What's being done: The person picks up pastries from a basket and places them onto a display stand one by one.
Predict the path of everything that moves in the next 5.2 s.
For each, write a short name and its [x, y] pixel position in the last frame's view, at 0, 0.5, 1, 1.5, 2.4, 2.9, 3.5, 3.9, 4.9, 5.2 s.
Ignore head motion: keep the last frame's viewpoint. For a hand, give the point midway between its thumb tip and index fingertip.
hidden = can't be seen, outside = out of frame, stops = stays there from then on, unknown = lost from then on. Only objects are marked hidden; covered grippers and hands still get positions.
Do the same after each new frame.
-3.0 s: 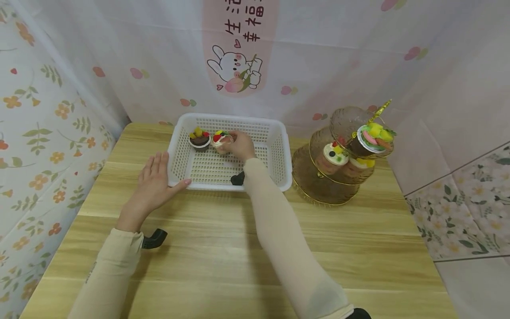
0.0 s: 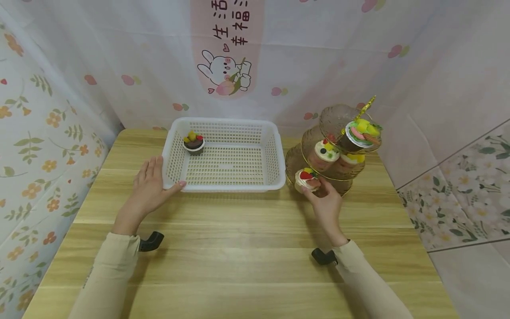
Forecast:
right hand: [313, 182] [313, 184] [318, 185] [318, 187] [318, 189] [302, 185] [217, 123] [203, 141] [198, 143] [197, 143]

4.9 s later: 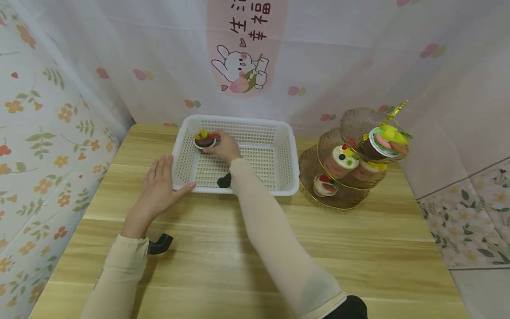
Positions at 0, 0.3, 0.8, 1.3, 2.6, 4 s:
chocolate cupcake with yellow and red fruit: [206, 142] [206, 142] [211, 140] [225, 125] [339, 207] [354, 192]
right hand: [209, 141] [208, 141] [213, 140] [229, 126] [346, 209] [356, 194]

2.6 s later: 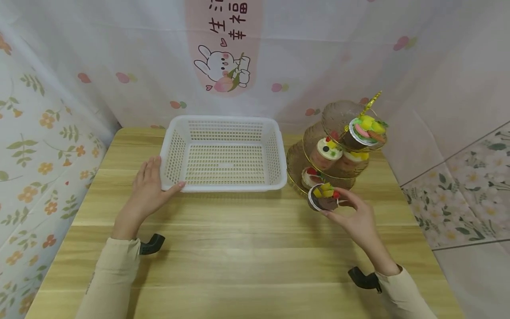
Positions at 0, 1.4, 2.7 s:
chocolate cupcake with yellow and red fruit: [324, 198] [339, 183] [334, 181]
right hand: [332, 200] [342, 186] [344, 188]

